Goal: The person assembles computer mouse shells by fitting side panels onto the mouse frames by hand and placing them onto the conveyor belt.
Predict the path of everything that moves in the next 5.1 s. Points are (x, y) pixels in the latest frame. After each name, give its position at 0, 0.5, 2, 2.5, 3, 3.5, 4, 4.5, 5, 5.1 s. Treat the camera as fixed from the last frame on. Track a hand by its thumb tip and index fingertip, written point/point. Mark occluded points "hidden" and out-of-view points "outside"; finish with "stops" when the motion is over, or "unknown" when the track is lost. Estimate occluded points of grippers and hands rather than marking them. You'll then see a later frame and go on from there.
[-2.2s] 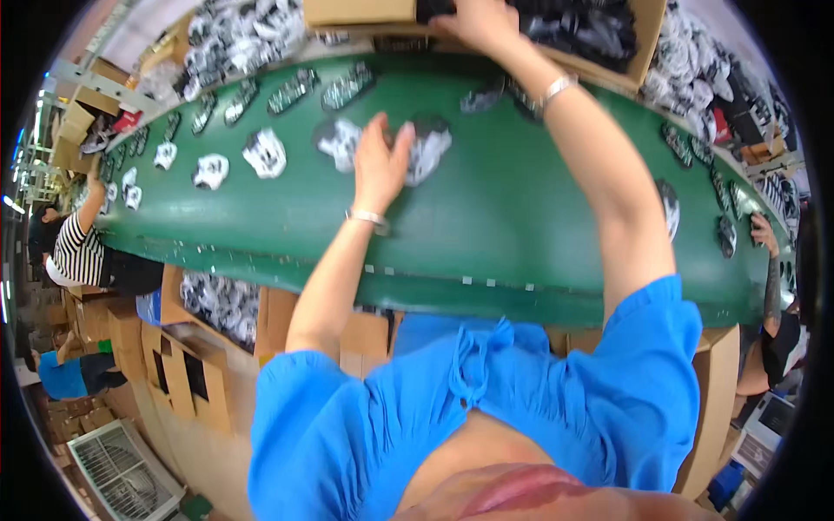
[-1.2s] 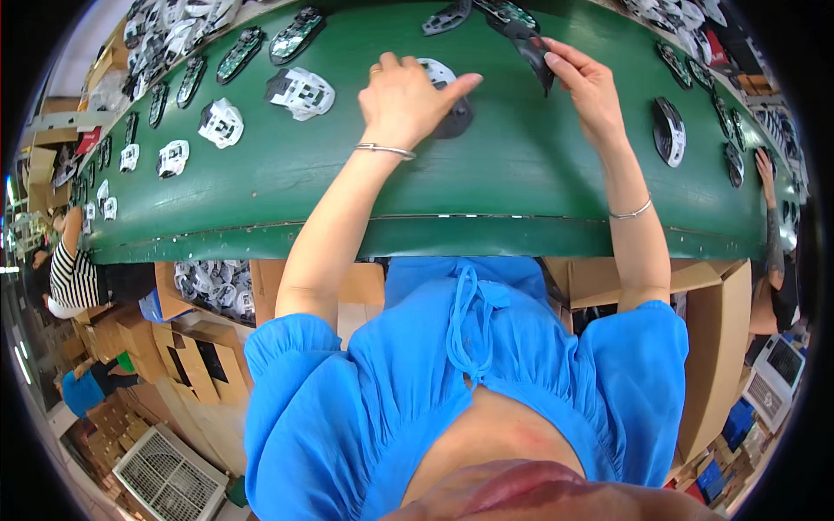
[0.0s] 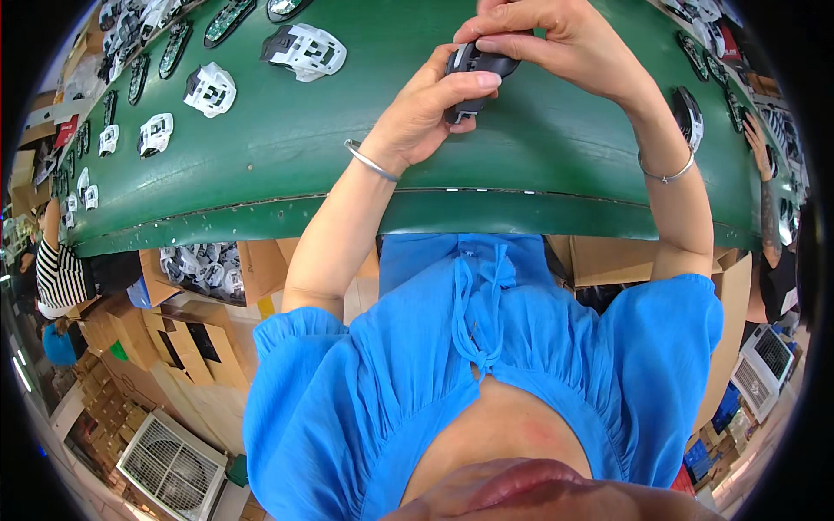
white and black mouse frame: (467, 81) (452, 44) (500, 97) (502, 101) (516, 115) (515, 113) (405, 51) (380, 55) (386, 50) (388, 55)
black side panel: (490, 61) (473, 41) (507, 115) (499, 111) (518, 127) (515, 116) hidden hidden hidden hidden
left hand: (478, 62)/(488, 57) (482, 78)/(439, 31) (482, 134)/(468, 64) (487, 149)/(485, 92) (498, 139)/(483, 107) (491, 136)/(489, 104) (388, 30)/(405, 21) (334, 40)/(379, 26) (344, 39)/(391, 20) (347, 42)/(396, 23)
right hand: (490, 46)/(474, 29) (478, 56)/(506, 67) (539, 100)/(519, 69) (515, 118)/(513, 88) (522, 135)/(510, 105) (524, 137)/(504, 104) (452, 14)/outside outside outside outside

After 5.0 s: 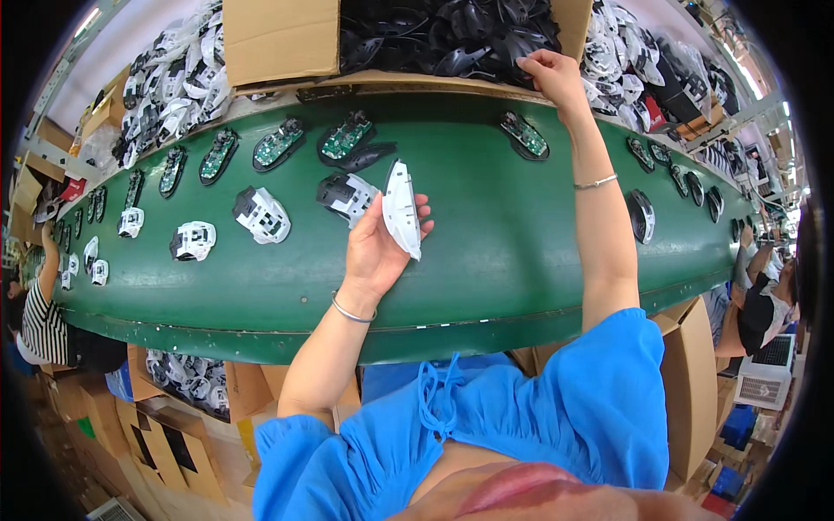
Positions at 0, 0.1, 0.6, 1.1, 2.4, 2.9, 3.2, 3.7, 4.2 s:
white and black mouse frame: (401, 208) (404, 213) (404, 212) (411, 231) (412, 215) (430, 234) (407, 239) (406, 245) (439, 245)
black side panel: hidden hidden (504, 114) (440, 225) (453, 216) (456, 236) (441, 223) (431, 225) (468, 233)
left hand: (371, 197)/(405, 183) (374, 199)/(409, 186) (380, 191)/(413, 183) (422, 215)/(413, 189) (440, 231)/(394, 177) (448, 236)/(426, 187) (424, 204)/(409, 183) (415, 202)/(402, 184) (456, 236)/(444, 206)
right hand: (515, 61)/(519, 71) (524, 68)/(531, 76) (533, 137)/(523, 125) (436, 208)/(425, 192) (456, 211)/(449, 186) (465, 210)/(456, 204) (445, 233)/(434, 222) (432, 237)/(425, 225) (455, 270)/(448, 244)

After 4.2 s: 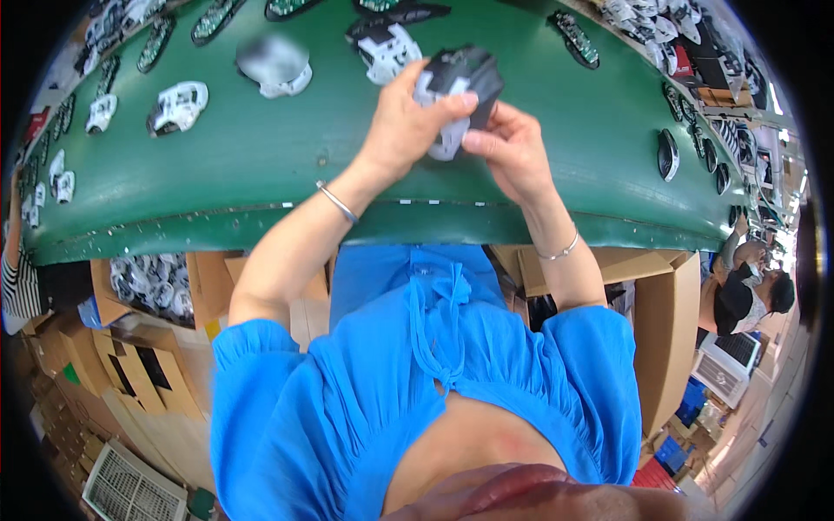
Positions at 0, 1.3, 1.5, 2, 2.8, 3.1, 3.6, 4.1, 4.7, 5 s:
white and black mouse frame: (456, 99) (647, 122) stops
white and black mouse frame: (386, 49) (390, 84) (407, 101) (446, 75) (441, 73) (427, 76) (419, 77) (416, 77) (438, 73) (461, 85)
black side panel: (414, 14) (460, 48) (489, 69) (481, 93) (458, 71) (445, 70) (440, 71) (438, 73) (460, 71) (476, 110)
left hand: (473, 99)/(457, 68) (372, 99)/(387, 60) (369, 83)/(368, 40) (443, 99)/(422, 48) (416, 36)/(441, 51) (402, 35)/(441, 45) (394, 24)/(439, 32) (378, 28)/(449, 47) (459, 102)/(441, 52) (462, 131)/(450, 63)
right hand: (466, 138)/(458, 109) (463, 48)/(469, 30) (512, 66)/(520, 51) (483, 100)/(505, 93) (469, 58)/(478, 60) (451, 61)/(471, 64) (445, 54)/(473, 64) (437, 61)/(464, 71) (460, 68)/(476, 63) (473, 95)/(470, 21)

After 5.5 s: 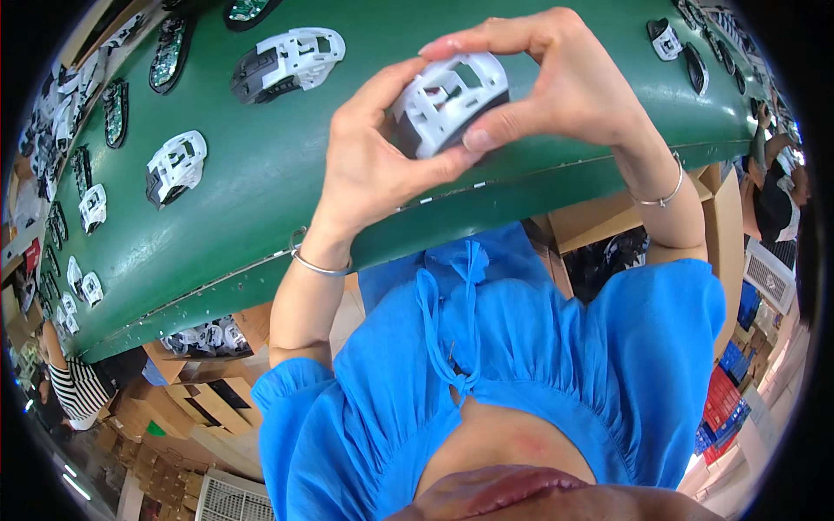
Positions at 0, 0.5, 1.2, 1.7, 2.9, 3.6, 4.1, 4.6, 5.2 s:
white and black mouse frame: (450, 104) (462, 106) (465, 108) (437, 48) (369, 93) (358, 93) (330, 102) (331, 107) (337, 85)
black side panel: (472, 128) (459, 106) (455, 111) hidden hidden hidden hidden hidden hidden
black side panel: hidden hidden hidden hidden hidden (389, 48) (398, 50) (420, 77) (417, 40)
left hand: (472, 149)/(435, 65) (450, 144)/(422, 97) (435, 144)/(408, 105) (348, 10)/(399, 9) (376, 49)/(387, 33) (322, 28)/(383, 19) (360, 43)/(349, 31) (412, 91)/(345, 26) (429, 103)/(377, 32)
right hand: (486, 141)/(439, 57) (479, 111)/(458, 64) (471, 122)/(441, 81) (421, 108)/(432, 42) unknown

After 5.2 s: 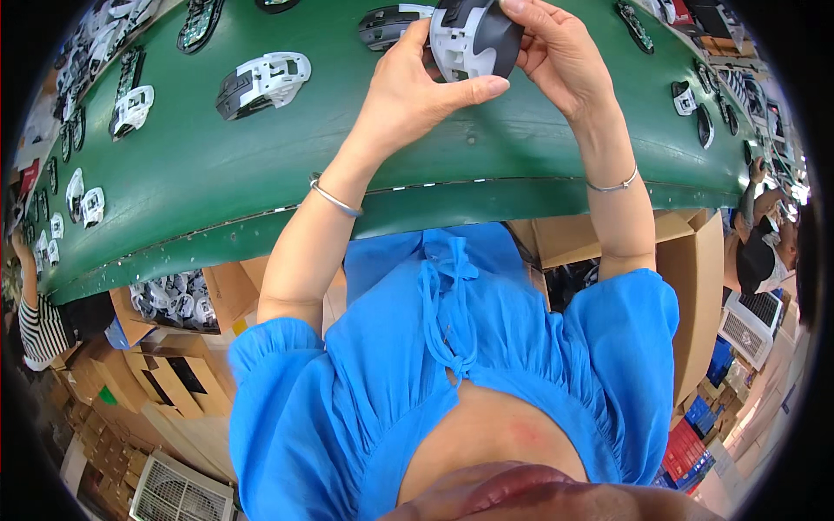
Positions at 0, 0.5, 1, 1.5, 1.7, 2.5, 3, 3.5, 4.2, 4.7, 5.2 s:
white and black mouse frame: (469, 39) (451, 38) (459, 35) (495, 43) (515, 59) (597, 59) (635, 64) stops
white and black mouse frame: (394, 26) (394, 26) (394, 26) (394, 26) (394, 26) (386, 32) (382, 45) (416, 59) (415, 46) (435, 35) (450, 39)
black side panel: (500, 39) (489, 36) (503, 38) (512, 71) (526, 81) hidden hidden hidden hidden hidden hidden
black side panel: hidden hidden hidden hidden hidden hidden hidden (550, 10) (448, 46) (477, 56) (463, 72)
left hand: (503, 83)/(469, 25) (502, 73)/(460, 20) (479, 69)/outside (492, 100)/(451, 25) (503, 109)/(477, 51) (414, 78)/(414, 71) (395, 27)/(332, 21) (429, 78)/(376, 22) (409, 23)/(395, 21) (466, 79)/(405, 27) (467, 88)/(414, 37)
right hand: (507, 4)/(494, 2) (488, 46)/(475, 20) (513, 44)/(493, 30) (515, 71)/(500, 66) (536, 58)/(524, 56) outside outside (567, 11)/outside (456, 44)/(462, 24) (470, 69)/(457, 41) (477, 54)/(463, 60)

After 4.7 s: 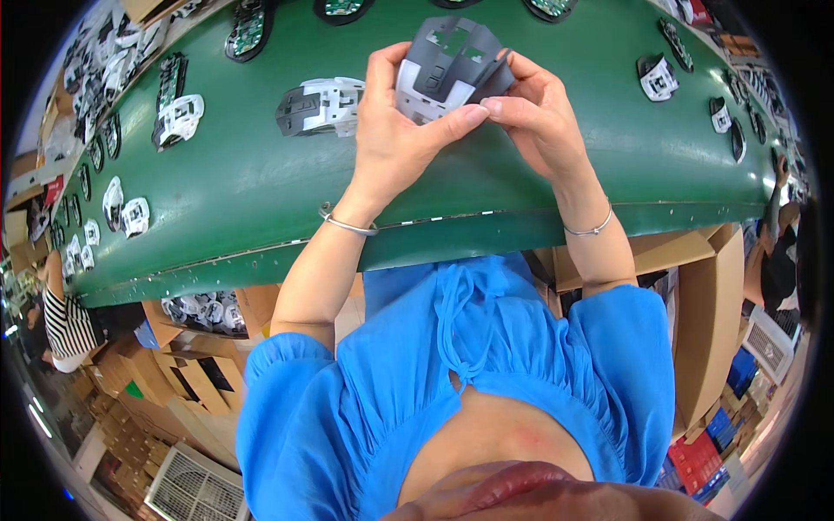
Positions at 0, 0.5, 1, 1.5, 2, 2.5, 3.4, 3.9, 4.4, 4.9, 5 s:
white and black mouse frame: (446, 72) (461, 75) (472, 77) (461, 74) (461, 79) (482, 52) (381, 80) (394, 84) (372, 79) (408, 92) (415, 97)
black side panel: (495, 83) (482, 100) (510, 83) (488, 68) (511, 69) (508, 72) hidden hidden hidden hidden hidden
black side panel: hidden hidden hidden hidden hidden hidden hidden hidden outside (491, 73) (458, 84)
left hand: (484, 112)/(420, 52) (486, 120)/(431, 61) (468, 121)/(436, 55) (468, 104)/(447, 57) (480, 123)/(440, 58) (463, 120)/(410, 29) (324, 51)/(416, 48) (351, 55)/(430, 54) (339, 51)/(407, 44) (374, 63)/(411, 46) (388, 68)/(415, 49)
right hand: (488, 100)/(474, 67) (495, 81)/(481, 87) (515, 78)/(497, 53) (486, 83)/(474, 61) (493, 115)/(488, 78) (470, 118)/(474, 88) outside unknown

